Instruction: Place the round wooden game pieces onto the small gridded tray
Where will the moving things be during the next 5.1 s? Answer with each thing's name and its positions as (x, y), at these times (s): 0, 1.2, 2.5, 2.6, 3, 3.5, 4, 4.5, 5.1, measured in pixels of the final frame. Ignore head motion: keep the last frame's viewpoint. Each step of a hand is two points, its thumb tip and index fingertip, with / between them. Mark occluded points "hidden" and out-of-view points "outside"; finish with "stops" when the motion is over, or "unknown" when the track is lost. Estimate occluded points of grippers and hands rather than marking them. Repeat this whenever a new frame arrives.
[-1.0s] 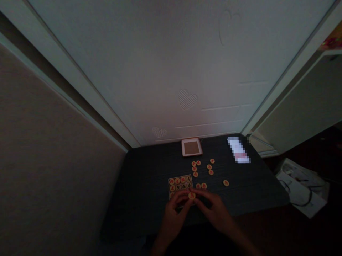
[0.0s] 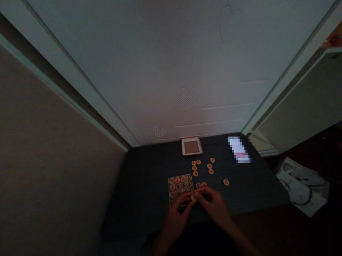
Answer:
round wooden game piece: (193, 198) (190, 196) (192, 196) (192, 195) (192, 196) (191, 199) (190, 198) (180, 197) (173, 204)
left hand: (195, 201)/(196, 195) (189, 193)/(191, 196) (193, 199)/(195, 193) (193, 199)/(194, 192) (192, 200)/(193, 194) (190, 200)/(190, 197) (191, 202)/(191, 197) (171, 204)/(172, 201) (168, 206)/(170, 204)
right hand: (195, 193)/(193, 195) (193, 201)/(189, 194) (195, 196)/(192, 195) (194, 199)/(191, 194) (194, 201)/(191, 194) (194, 202)/(190, 199) (194, 204)/(190, 199) (181, 196)/(180, 194) (175, 202)/(173, 204)

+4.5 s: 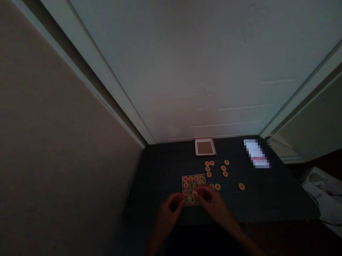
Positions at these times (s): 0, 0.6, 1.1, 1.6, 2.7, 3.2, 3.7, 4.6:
round wooden game piece: (194, 194) (187, 200) (187, 201) (187, 201) hidden hidden hidden hidden
round wooden game piece: (242, 186) (242, 186) (242, 186) (242, 186) (242, 186) (240, 185) (240, 185) (216, 189)
left hand: (185, 200)/(185, 197) (182, 202)/(183, 201) (185, 197)/(184, 197) (185, 194)/(183, 195) (186, 190)/(187, 188) (199, 191)/(200, 183) (198, 192)/(199, 181) (203, 194)/(204, 187)
right hand: (195, 194)/(194, 192) (188, 199)/(186, 201) (195, 192)/(190, 192) (201, 189)/(192, 180) (221, 186)/(218, 178) (241, 191)/(242, 184) (239, 190)/(238, 184) (217, 195)/(214, 186)

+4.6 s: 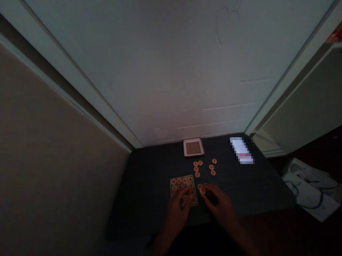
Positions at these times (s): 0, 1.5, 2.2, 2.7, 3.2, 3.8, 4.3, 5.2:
round wooden game piece: (203, 191) (195, 193) (196, 194) (196, 195) (197, 196) (196, 196) (195, 196) (197, 194)
left hand: (190, 196)/(191, 189) (194, 196)/(196, 189) (195, 197)/(197, 190) (196, 200)/(197, 192) (196, 201)/(197, 196) (195, 200)/(197, 196) (195, 198)/(197, 195) (197, 199)/(198, 192)
right hand: (204, 196)/(201, 187) (197, 199)/(194, 191) (197, 199)/(196, 193) (199, 200)/(196, 193) (198, 197)/(197, 195) (199, 197)/(196, 195) (198, 201)/(195, 195) (200, 199)/(197, 191)

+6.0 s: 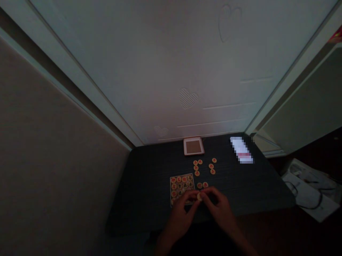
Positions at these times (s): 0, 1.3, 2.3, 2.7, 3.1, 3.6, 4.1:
round wooden game piece: (199, 197) (190, 184) (190, 178) stops
round wooden game piece: (214, 160) (214, 160) (214, 160) (214, 160) (214, 160) (214, 160) (205, 180)
left hand: (200, 200)/(201, 195) (190, 189)/(192, 183) (187, 181)/(189, 176) (188, 195)/(191, 193) (179, 193)/(180, 191) (170, 189)/(171, 188) (183, 192)/(185, 191)
right hand: (201, 194)/(200, 195) (201, 194)/(199, 193) (212, 192)/(209, 191) (209, 190)/(207, 184) (214, 174)/(211, 170) (214, 164)/(212, 160) (207, 185)/(204, 178)

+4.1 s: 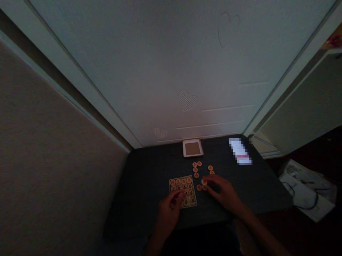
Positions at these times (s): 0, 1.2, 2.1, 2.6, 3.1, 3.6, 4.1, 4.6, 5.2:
round wooden game piece: (204, 182) (193, 193) (195, 196) (194, 196) (193, 198) (194, 195) (194, 196) (196, 199) (193, 199)
left hand: (182, 194)/(185, 194) (192, 197)/(194, 190) (196, 200)/(197, 193) (195, 199)/(196, 194) (194, 197)/(195, 196) (196, 199)/(196, 193) (196, 200)/(196, 194) (197, 203)/(197, 196) (194, 204)/(195, 196)
right hand: (207, 187)/(203, 181) (194, 199)/(192, 191) (197, 194)/(195, 194) (197, 200)/(193, 195) (195, 204)/(192, 198) (197, 199)/(195, 193) (197, 199)/(194, 194) (196, 198)/(196, 197) (195, 199)/(194, 198)

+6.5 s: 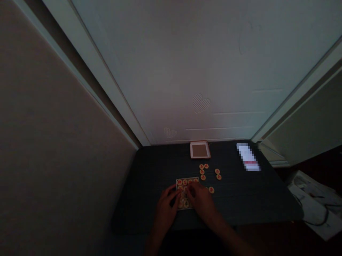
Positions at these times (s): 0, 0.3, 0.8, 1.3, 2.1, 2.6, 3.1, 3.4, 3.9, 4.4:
round wooden game piece: (206, 188) (206, 188) (206, 188) (206, 188) (206, 188) (205, 188) (198, 197) (197, 198) (198, 196) (198, 195)
left hand: (180, 196)/(183, 190) (179, 196)/(182, 190) (178, 195)/(182, 189) (179, 195)/(182, 189) (181, 193)/(182, 188) (183, 194)/(184, 189) (199, 197)/(198, 196) (196, 195)/(196, 196) (197, 199)/(198, 194) (197, 199)/(198, 193)
right hand: (188, 189)/(185, 190) (190, 192)/(186, 191) (188, 194)/(183, 193) (188, 193)/(184, 191) (215, 189)/(212, 185) (207, 192)/(204, 189) (200, 205)/(194, 195) (199, 205)/(195, 194) (200, 201)/(197, 193) (200, 199)/(197, 193)

